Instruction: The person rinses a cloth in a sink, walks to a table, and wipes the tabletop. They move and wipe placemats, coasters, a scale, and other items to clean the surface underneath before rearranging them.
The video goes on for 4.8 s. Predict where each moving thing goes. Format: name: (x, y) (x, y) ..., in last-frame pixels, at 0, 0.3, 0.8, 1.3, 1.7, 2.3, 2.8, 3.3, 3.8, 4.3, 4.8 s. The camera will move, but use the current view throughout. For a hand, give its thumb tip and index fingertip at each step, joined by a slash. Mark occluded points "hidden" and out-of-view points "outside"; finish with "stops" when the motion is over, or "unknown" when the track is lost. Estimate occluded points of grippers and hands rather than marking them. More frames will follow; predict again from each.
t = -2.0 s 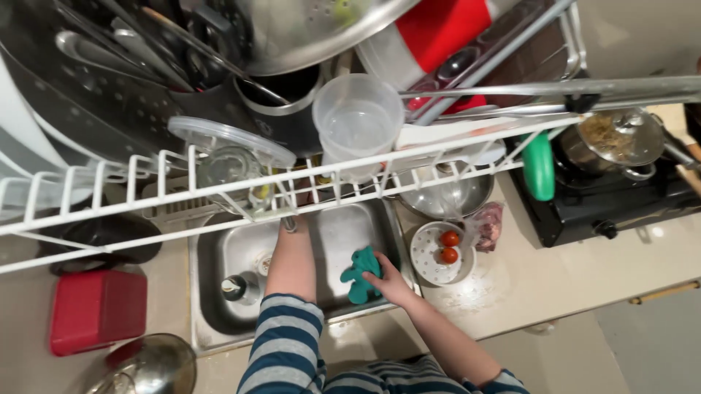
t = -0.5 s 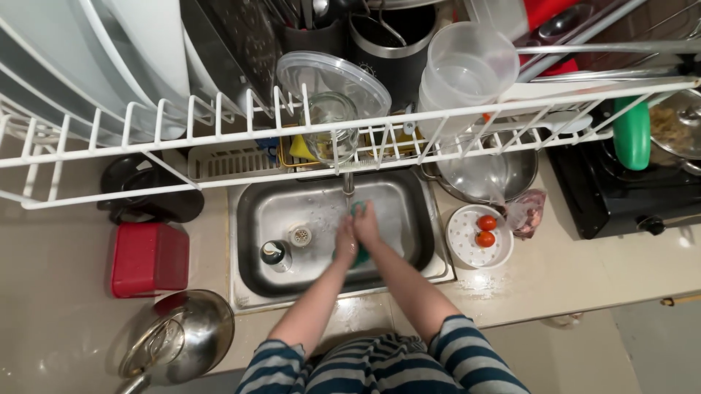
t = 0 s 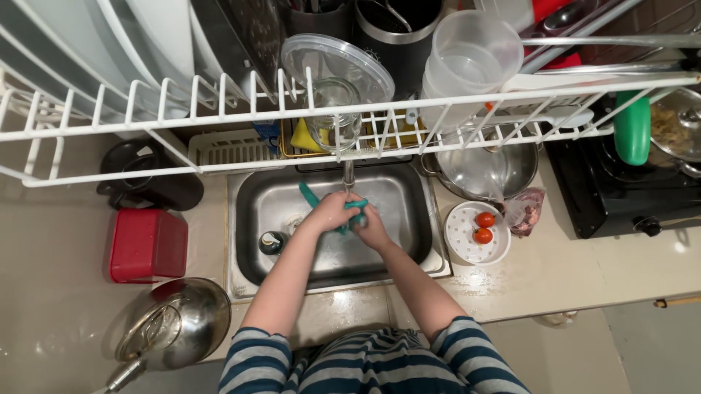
teal cloth: (346, 212) (342, 207) (352, 214) (337, 208) (352, 216) (355, 215) (349, 222) (357, 214) (364, 225) (354, 232) (366, 212)
left hand: (359, 210)/(362, 203) (330, 203)/(329, 196) (329, 198)/(342, 199) (327, 199)/(342, 201) (340, 213)/(345, 210) (362, 207)/(353, 202) (334, 225)/(340, 223) (366, 213)/(361, 214) (352, 205)/(354, 207) (340, 231)/(345, 232) (375, 209)/(362, 210)
right hand: (353, 220)/(353, 205) (349, 199)/(345, 192) (364, 212)/(354, 204) (334, 226)/(337, 210) (347, 206)/(349, 211) (376, 206)/(382, 216) (361, 196)/(345, 201) (369, 205)/(360, 210) (362, 214)/(356, 224) (362, 204)/(357, 207) (377, 206)/(368, 204)

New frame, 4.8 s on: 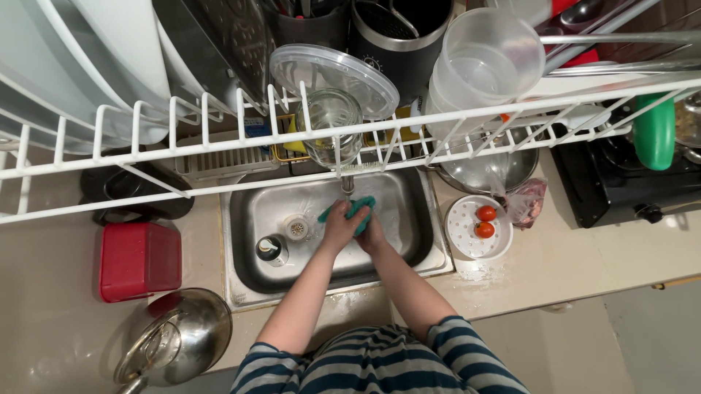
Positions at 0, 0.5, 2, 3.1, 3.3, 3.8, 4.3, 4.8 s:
teal cloth: (357, 213) (333, 213) (338, 242) (390, 210) (375, 223) (359, 236) (370, 236) (367, 237)
left hand: (366, 212)/(353, 213) (320, 202)/(336, 202) (362, 181)/(358, 178) (366, 226)/(359, 209) (385, 228)/(379, 196) (343, 222)/(348, 219) (374, 216)/(367, 218) (365, 220)/(360, 216)
right hand: (368, 206)/(359, 204) (341, 224)/(341, 210) (336, 232)/(340, 226) (431, 196)/(436, 188) (391, 236)/(399, 205) (361, 246)/(369, 226) (362, 255)/(358, 222) (364, 252)/(364, 243)

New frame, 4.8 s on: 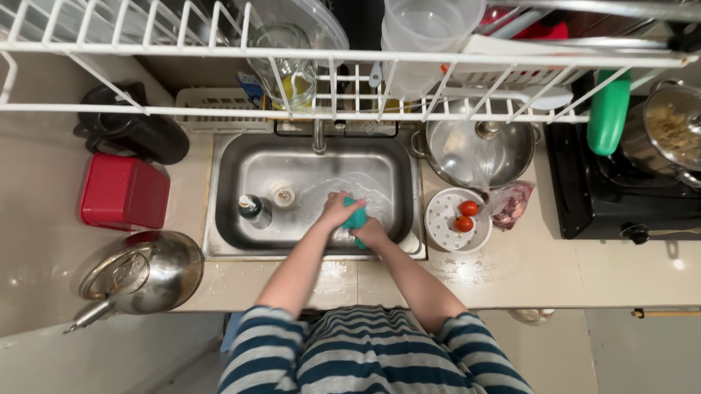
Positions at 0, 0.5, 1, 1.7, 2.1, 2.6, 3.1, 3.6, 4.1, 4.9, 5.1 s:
teal cloth: (355, 218) (368, 225) (360, 196) (350, 239) (366, 227) (355, 210) (340, 223) (392, 242) (570, 383) outside outside
left hand: (356, 200)/(351, 196) (360, 225)/(376, 230) (353, 192)/(354, 187) (358, 241)/(356, 233) (352, 238)/(361, 213) (348, 207)/(351, 201) (343, 223)/(341, 215) (350, 250)/(363, 231) (556, 371)/(557, 366) outside outside
right hand: (349, 231)/(352, 224) (365, 244)/(356, 241) (359, 205)/(361, 195) (351, 225)/(352, 220) (360, 236)/(363, 226) (355, 218)/(356, 211) (346, 219)/(346, 214) (387, 255)/(407, 241) outside outside outside

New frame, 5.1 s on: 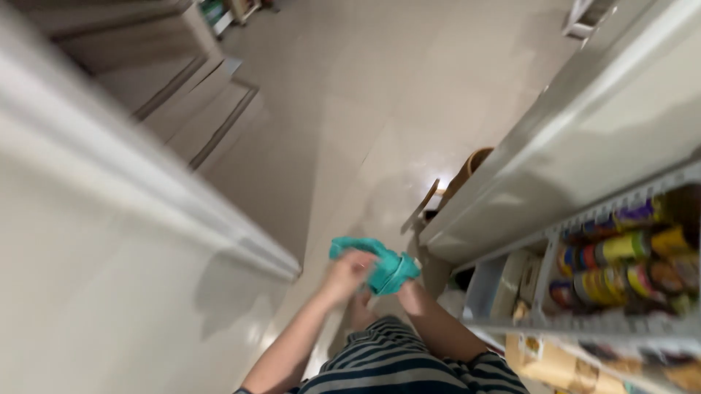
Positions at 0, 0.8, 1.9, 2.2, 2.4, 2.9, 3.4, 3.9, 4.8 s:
teal cloth: (381, 266) (413, 83) (656, 1) outside (691, 2) outside (681, 8) (680, 18) outside
left hand: (368, 265)/(371, 258) (398, 48)/(393, 47) outside outside outside (696, 16)/outside (667, 12)/(683, 18) (668, 12)/(675, 22) outside
right hand: (321, 279)/(315, 276) (431, 111)/(429, 111) (684, 24)/(687, 25) outside (682, 4)/(696, 6) (700, 39)/outside (688, 27)/(699, 30) outside outside

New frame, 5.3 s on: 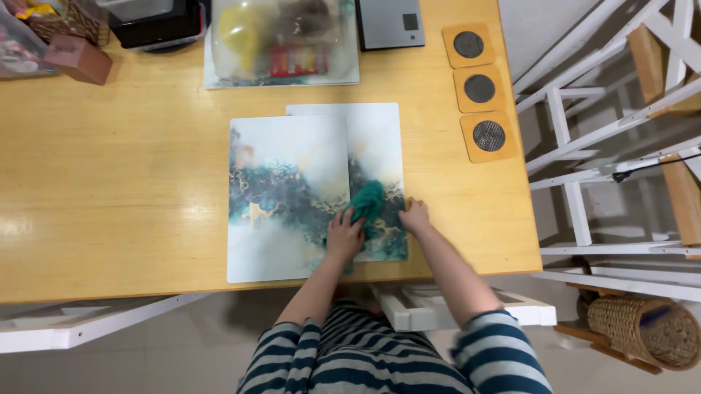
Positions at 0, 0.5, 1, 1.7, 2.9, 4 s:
teal cloth: (365, 208) (233, 218) (132, 214) (231, 133) (316, 275) (237, 113)
white and teal marbled placemat: (288, 197) (228, 192) (165, 202) (101, 185) stops
white and teal marbled placemat: (372, 178) (324, 165) (239, 177) (173, 157) stops
left hand: (362, 231)/(364, 217) (238, 234)/(230, 223) (140, 214)/(115, 199) (242, 149)/(238, 134) (305, 276)/(318, 266) (249, 115)/(242, 105)
right hand: (394, 212)/(407, 197) (377, 189)/(381, 176) (266, 203)/(272, 190) (329, 252)/(333, 241) (346, 270)/(347, 261) (312, 195)/(311, 179)

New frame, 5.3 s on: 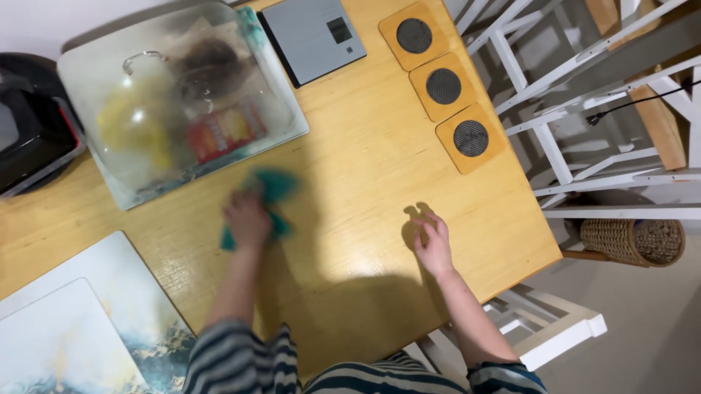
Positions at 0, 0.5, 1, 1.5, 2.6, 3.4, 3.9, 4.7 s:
teal cloth: (261, 206) (390, 259) (408, 155) (318, 154) (374, 278) (228, 281) outside (311, 210)
left hand: (273, 209)/(268, 190) (390, 245)/(389, 236) (413, 170)/(410, 154) (318, 155)/(312, 140) (375, 303)/(372, 295) (256, 283)/(239, 275) outside (324, 210)/(315, 191)
right hand: (415, 234)/(415, 220) (429, 212)/(438, 196) (454, 213)/(462, 202) (458, 226)/(463, 216) (410, 336)/(409, 323) (349, 371)/(361, 347) (365, 382)/(370, 368) (525, 336)/(530, 322)

